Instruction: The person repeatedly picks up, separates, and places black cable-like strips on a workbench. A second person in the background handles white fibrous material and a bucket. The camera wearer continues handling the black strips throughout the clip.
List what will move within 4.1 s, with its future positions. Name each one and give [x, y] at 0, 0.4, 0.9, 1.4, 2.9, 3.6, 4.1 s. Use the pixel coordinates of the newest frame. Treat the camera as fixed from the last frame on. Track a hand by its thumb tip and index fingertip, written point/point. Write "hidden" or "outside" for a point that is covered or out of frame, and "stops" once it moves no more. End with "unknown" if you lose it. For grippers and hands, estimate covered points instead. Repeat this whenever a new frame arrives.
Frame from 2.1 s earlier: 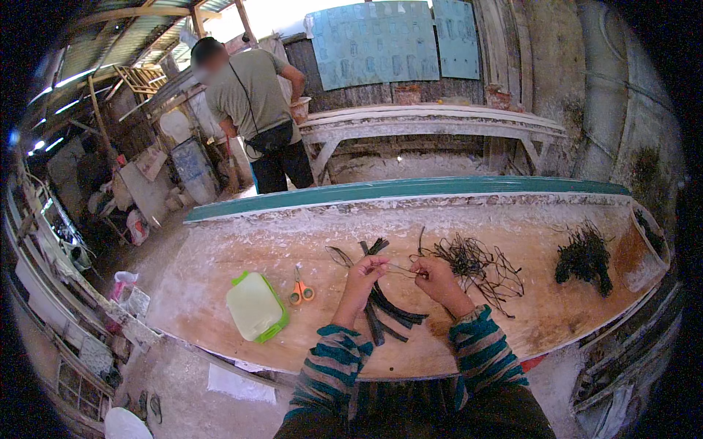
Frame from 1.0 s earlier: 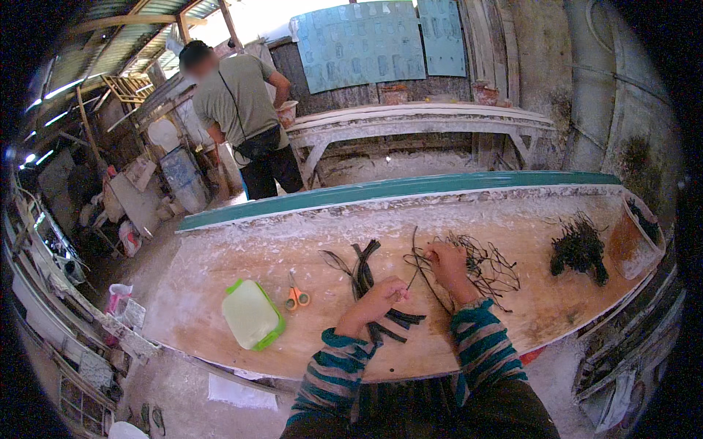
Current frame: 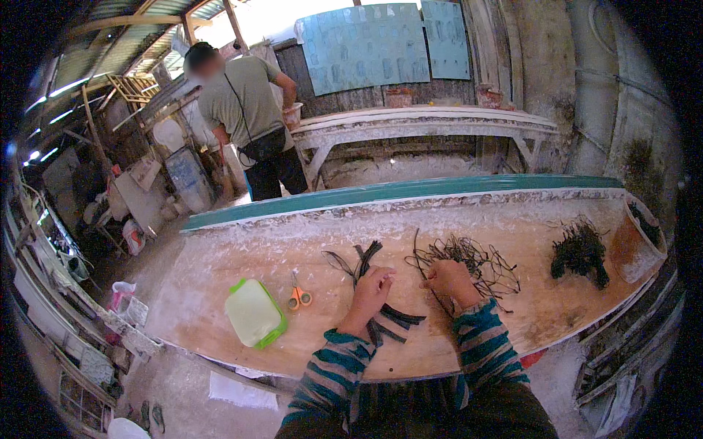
thin black rubber strip: [425, 280] [403, 278] [388, 268] [410, 245] [385, 248] [365, 272] [373, 250]
left hand: [391, 279]/[393, 272] [392, 281]/[396, 270] [357, 265]/[362, 254] [362, 269]/[369, 261] [393, 276]/[395, 277] [350, 262]/[347, 255] [393, 276]/[394, 275]
right hand: [427, 284]/[434, 280] [413, 283]/[413, 283] [421, 279]/[418, 278] [466, 233]/[459, 228] [402, 283]/[400, 283] [404, 290]/[406, 290] [402, 281]/[404, 284]

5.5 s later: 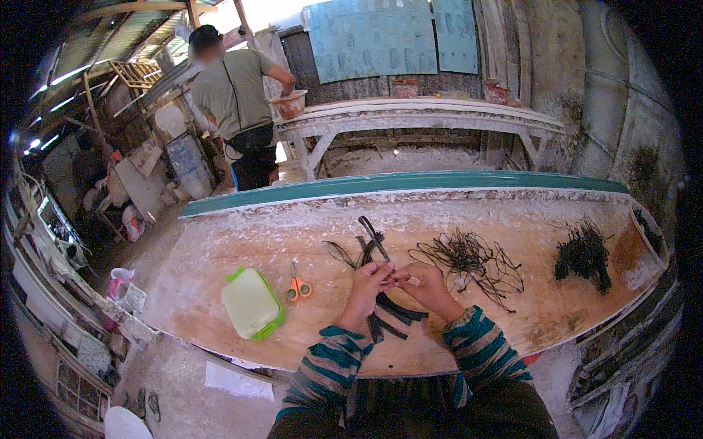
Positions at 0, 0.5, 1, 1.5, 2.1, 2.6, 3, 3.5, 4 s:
thin black rubber strip: [368, 227] [375, 259] [375, 253] [394, 232] [418, 245] [401, 278] [420, 291] [398, 270] [400, 276]
left hand: [390, 263]/[393, 268] [399, 271]/[399, 268] [398, 272]/[395, 271] [390, 269]/[391, 262] [393, 273]/[391, 264] [399, 275]/[395, 268] [401, 281]/[400, 277] [396, 275]/[392, 264] [397, 276]/[400, 267]
right hand: [399, 281]/[396, 277] [410, 266]/[407, 267] [405, 271]/[401, 272] [406, 277]/[403, 272] [406, 273]/[406, 269] [408, 266]/[406, 270] [410, 269]/[408, 271] [403, 273]/[402, 271] [403, 276]/[403, 274]

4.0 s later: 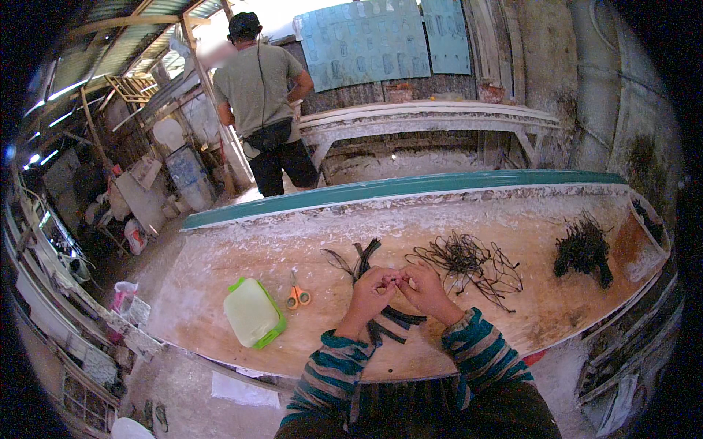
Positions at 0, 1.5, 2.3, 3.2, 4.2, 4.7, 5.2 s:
thin black rubber strip: [397, 281] [411, 303] [397, 279] [415, 306] [410, 294] [405, 287] [389, 272]
left hand: [394, 281]/[397, 272] [392, 280]/[394, 275] [388, 273]/[387, 273] [392, 275]/[393, 275] [392, 276]/[382, 252] [399, 287]/[396, 261] [375, 271]/[374, 257]
right hand: [400, 281]/[400, 279] [397, 278]/[396, 271] [403, 278]/[405, 277] [395, 279]/[400, 277] [401, 276]/[402, 277] [412, 265]/[418, 256] [410, 270]/[403, 267]

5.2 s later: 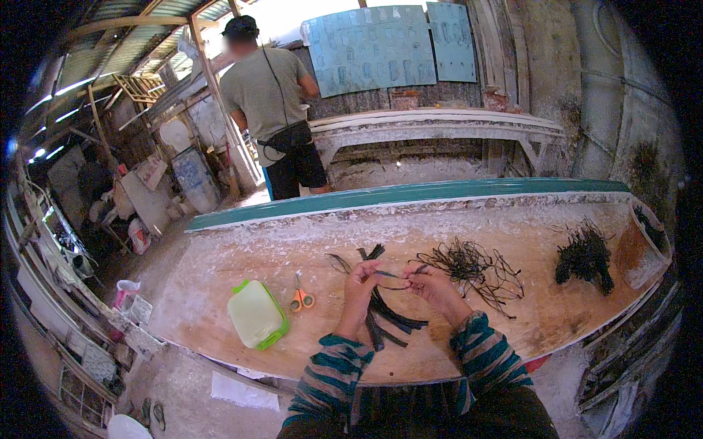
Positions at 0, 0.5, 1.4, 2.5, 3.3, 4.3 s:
thin black rubber strip: [392, 277] [392, 271] [419, 292] [385, 284] [424, 283] [372, 289]
left hand: [378, 276]/[377, 262] [377, 271]/[375, 266] [411, 300]/[409, 303] [372, 270]/[372, 269] [418, 305]/[415, 307] [367, 268]/[363, 266]
right hand: [413, 275]/[406, 272] [417, 267]/[408, 263] [415, 277]/[422, 263] [397, 299]/[392, 296] [427, 264]/[428, 264] [388, 310]/[384, 308]

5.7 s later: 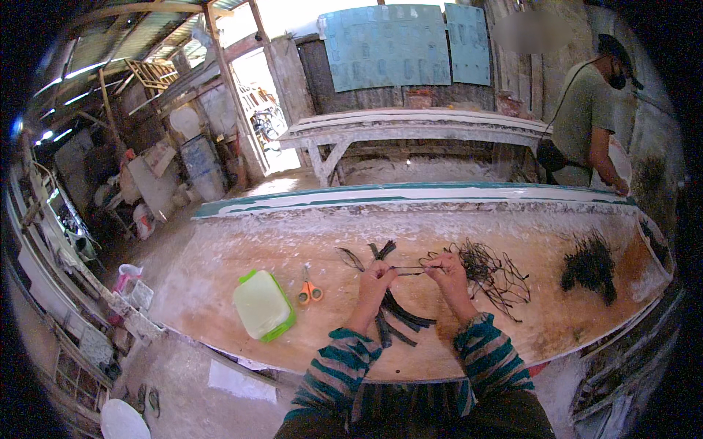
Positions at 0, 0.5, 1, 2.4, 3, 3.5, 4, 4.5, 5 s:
thin black rubber strip: [409, 270] [385, 285] [404, 284] [394, 276] [392, 288] [402, 282] [429, 285] [436, 281] [421, 268]
left hand: [396, 272]/[392, 276] [382, 264]/[380, 266] [399, 274]/[399, 272] [381, 262]/[377, 262] [390, 269]/[389, 269] [402, 275]/[401, 272] [423, 294]/[423, 295] [436, 303]/[434, 309] [405, 274]/[406, 271]
right hand: [428, 270]/[428, 267] [399, 309]/[394, 304] [406, 295]/[410, 292] [408, 293]/[403, 286] [395, 314]/[392, 307] [405, 297]/[412, 293] [432, 269]/[438, 270] [435, 264]/[436, 260] [438, 264]/[438, 259]

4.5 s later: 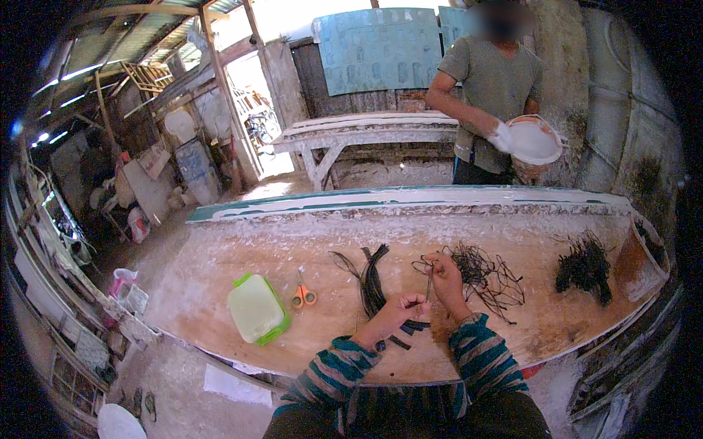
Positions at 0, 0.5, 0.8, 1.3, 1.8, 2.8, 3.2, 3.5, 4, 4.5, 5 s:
thin black rubber strip: [428, 284] [413, 271] [378, 284] [382, 290] [393, 286] [429, 286] [415, 272] [397, 271] [384, 285] [395, 269] [380, 292]
left hand: [429, 305]/[427, 312] [397, 278]/[398, 274] [369, 265]/[370, 265] [379, 272]/[379, 269] [397, 280]/[396, 278] [425, 307]/[426, 309] [401, 278]/[401, 278] [379, 268]/[379, 266] [372, 266]/[369, 266] [373, 267]/[375, 268] [369, 266]/[369, 268]
right hand: [427, 267]/[428, 263] [430, 267]/[430, 262] [394, 307]/[390, 301] [389, 315]/[387, 306] [394, 305]/[400, 301] [427, 268]/[424, 262] [430, 265]/[433, 262] [416, 280]/[416, 275] [395, 300]/[393, 298] [419, 274]/[417, 275] [397, 308]/[398, 309]

